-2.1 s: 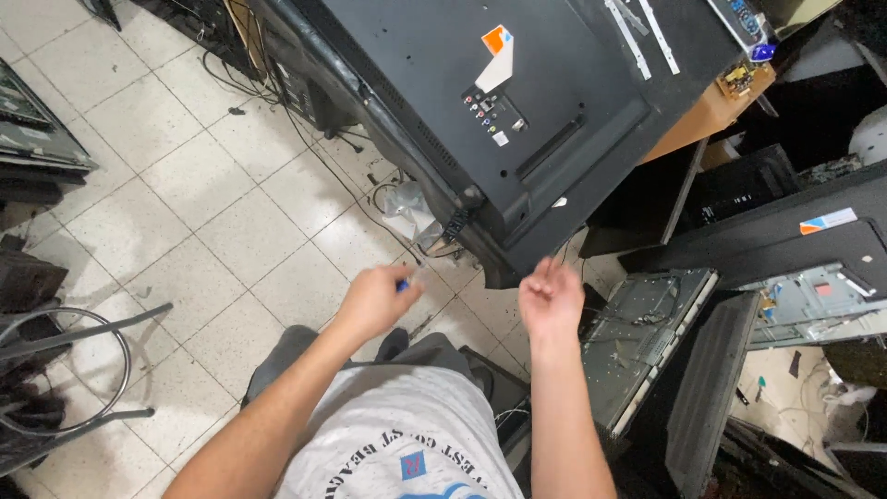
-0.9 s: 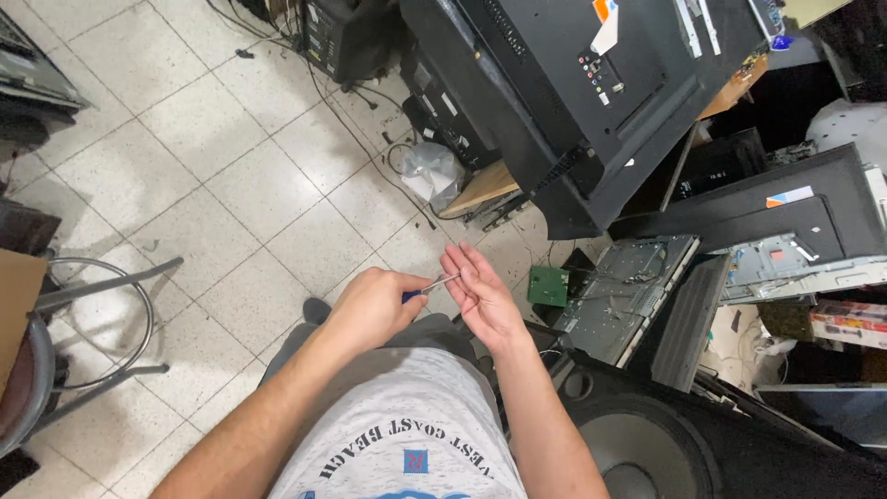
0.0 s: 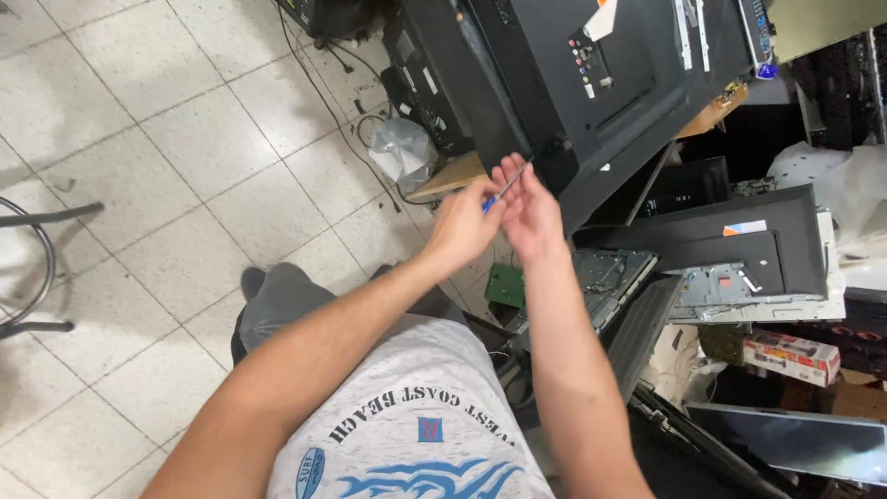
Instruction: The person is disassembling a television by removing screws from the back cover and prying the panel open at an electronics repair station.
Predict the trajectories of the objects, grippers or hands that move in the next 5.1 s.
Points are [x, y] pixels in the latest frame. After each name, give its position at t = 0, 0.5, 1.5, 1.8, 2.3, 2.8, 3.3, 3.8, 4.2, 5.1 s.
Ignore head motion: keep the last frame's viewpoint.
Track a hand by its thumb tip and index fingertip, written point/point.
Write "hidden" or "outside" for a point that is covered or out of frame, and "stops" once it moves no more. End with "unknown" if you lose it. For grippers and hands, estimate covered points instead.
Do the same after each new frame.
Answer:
blue and yellow screwdriver: [496, 198] [510, 187] [513, 178] [516, 182] [505, 185] [505, 173] [503, 187] [505, 170] [507, 178] [511, 177]
left hand: [503, 201]/[502, 188] [522, 190]/[522, 180] [525, 183]/[527, 176] [527, 189]/[519, 170] [501, 200]/[492, 184] [496, 174]/[492, 179] [491, 181]/[493, 201] [498, 172]/[491, 170] [510, 195]/[504, 164] [516, 188]/[512, 170]
right hand: [527, 163]/[514, 157] [536, 163]/[527, 156] [541, 158]/[531, 150] [533, 155]/[526, 159] [538, 152]/[522, 150] [531, 153]/[527, 154] [538, 152]/[529, 151] [539, 151]/[533, 146] [536, 152]/[530, 153] [541, 158]/[532, 160]

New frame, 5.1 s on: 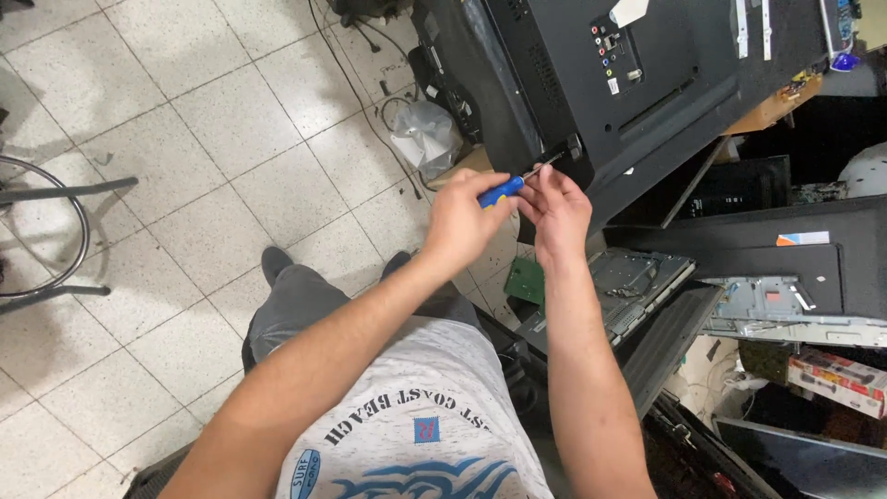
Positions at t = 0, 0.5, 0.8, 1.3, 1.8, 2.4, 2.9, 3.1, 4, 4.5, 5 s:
blue and yellow screwdriver: [507, 189] [523, 174] [526, 177] [535, 170] [534, 166] [530, 166] [533, 165] [506, 188] [502, 191] [503, 199] [500, 203]
left hand: [512, 201]/[509, 180] [521, 177]/[516, 184] [529, 184]/[522, 177] [527, 185]/[528, 173] [515, 178]/[516, 179] [521, 181]/[516, 186] [523, 180]/[530, 168] [528, 166]/[533, 167] [530, 171]/[532, 167] [530, 173]/[533, 169] [527, 178]/[532, 171]
right hand: [547, 166]/[539, 167] [552, 155]/[615, 125] [551, 154]/[616, 125] [554, 153]/[619, 124] [555, 155]/[617, 126] stops

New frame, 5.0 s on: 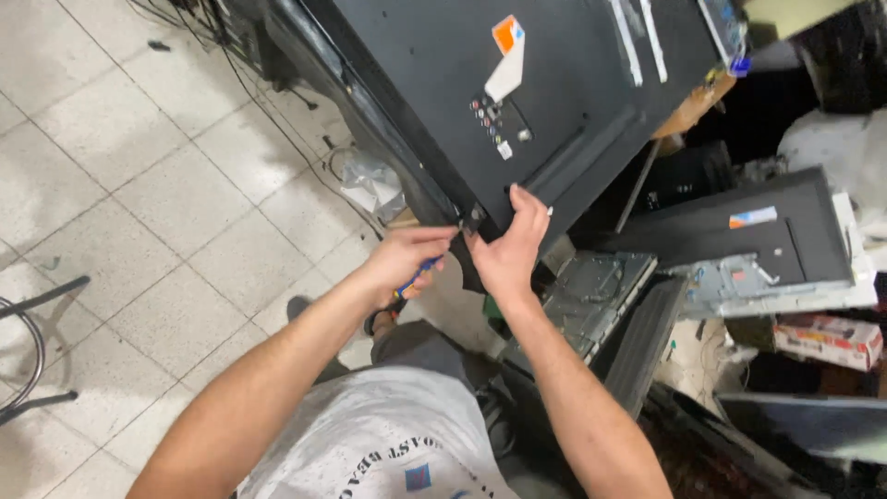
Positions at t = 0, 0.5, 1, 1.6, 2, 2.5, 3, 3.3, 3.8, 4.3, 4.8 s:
blue and yellow screwdriver: [423, 270] [434, 245] [441, 251] [429, 257] [453, 235] [432, 271] [455, 232] [448, 234] [254, 306] [128, 57] outside
left hand: [442, 244]/[450, 232] [444, 244]/[455, 229] [440, 248]/[454, 226] [447, 237]/[458, 226] [456, 242]/[466, 226] [453, 237]/[464, 226] [456, 245]/[465, 229] [445, 243]/[458, 227] [264, 312]/[249, 306] unknown
right hand: [468, 223]/[513, 185] [478, 225]/[512, 181] [476, 223]/[512, 182] [469, 224]/[513, 183] [467, 226]/[513, 185] [467, 226]/[513, 185] [467, 224]/[509, 188] [463, 228]/[509, 187] [482, 238]/[509, 192] [483, 82]/[523, 36] [516, 83]/[557, 65]

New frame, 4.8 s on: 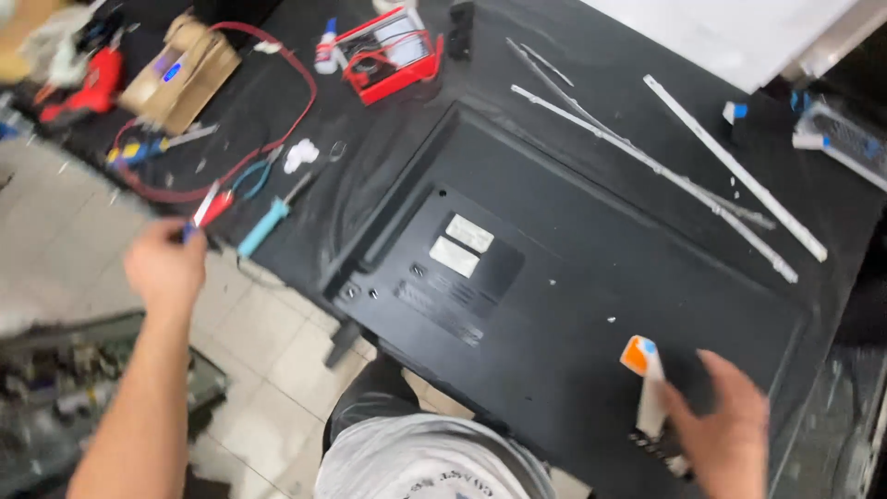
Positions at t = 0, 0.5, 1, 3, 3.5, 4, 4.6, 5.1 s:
black flat-screen television: [561, 298] [554, 314] [527, 310] [387, 270] [409, 281] [406, 352] stops
blue and yellow screwdriver: [194, 222] [212, 140] stops
left hand: [200, 239]/[193, 230] [277, 155]/[279, 160] [388, 186]/[354, 211] unknown
right hand: [665, 388]/[702, 358] [749, 446]/[742, 467] [766, 423]/[745, 460] [678, 30]/[620, 24] [660, 37]/[595, 35] outside/[471, 456] unknown

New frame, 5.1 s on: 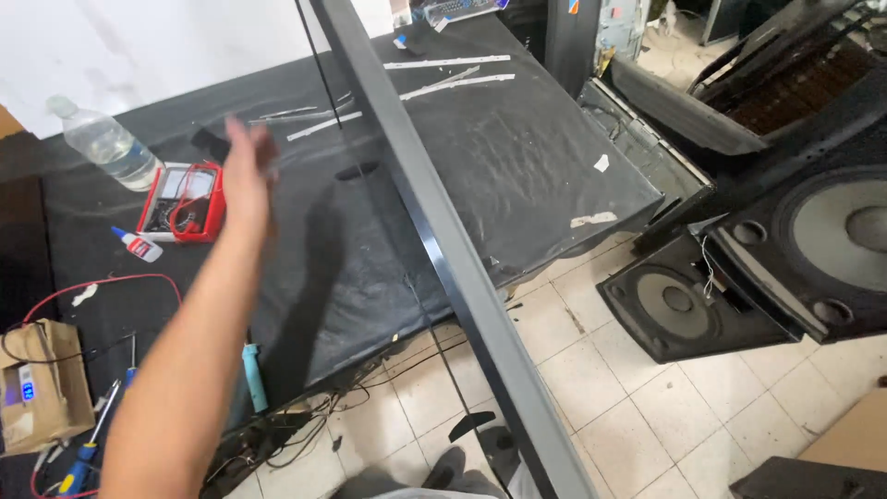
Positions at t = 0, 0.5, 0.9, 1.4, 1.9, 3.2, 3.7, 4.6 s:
black flat-screen television: [437, 249] [420, 198] [485, 168] [444, 137] [449, 135] [386, 165] stops
left hand: [232, 127]/[266, 127] outside/[337, 12] [178, 11]/[202, 5] [148, 233]/[155, 215] [147, 225]/[147, 188] outside outside [365, 461]/[375, 460]

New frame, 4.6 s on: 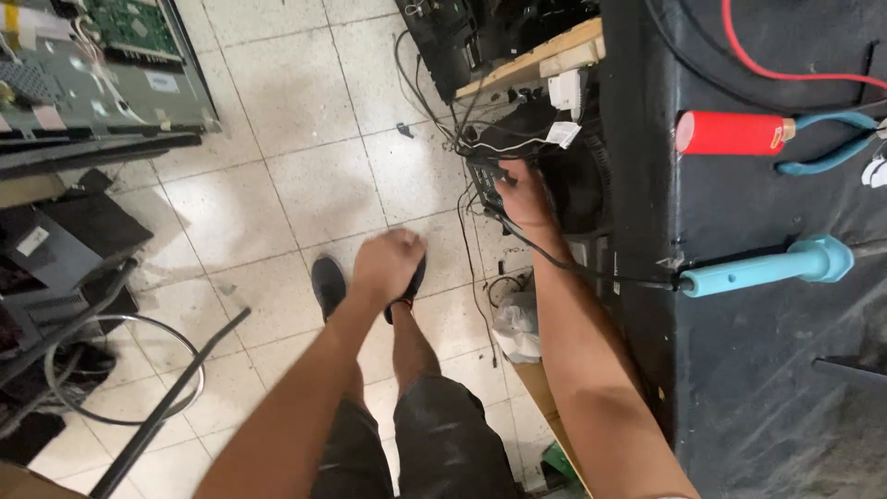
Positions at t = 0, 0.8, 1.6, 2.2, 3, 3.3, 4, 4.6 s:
thin black power cord: hidden hidden [524, 136] [527, 141] [589, 120] [600, 119] [594, 148] [550, 374]
left hand: [427, 244]/[418, 245] [401, 276]/[396, 277] [408, 267]/[402, 267] [406, 282]/[402, 281] [405, 286]/[406, 288] [403, 311]/[398, 319] [371, 341]/[373, 347] [372, 359]/[369, 357]
right hand: [492, 178]/[497, 161] [498, 179]/[504, 175] [521, 140]/[516, 141] [509, 149]/[521, 141] [563, 123]/[565, 144] [584, 103]/[581, 103] [618, 140]/[592, 143] [518, 378]/[512, 390]

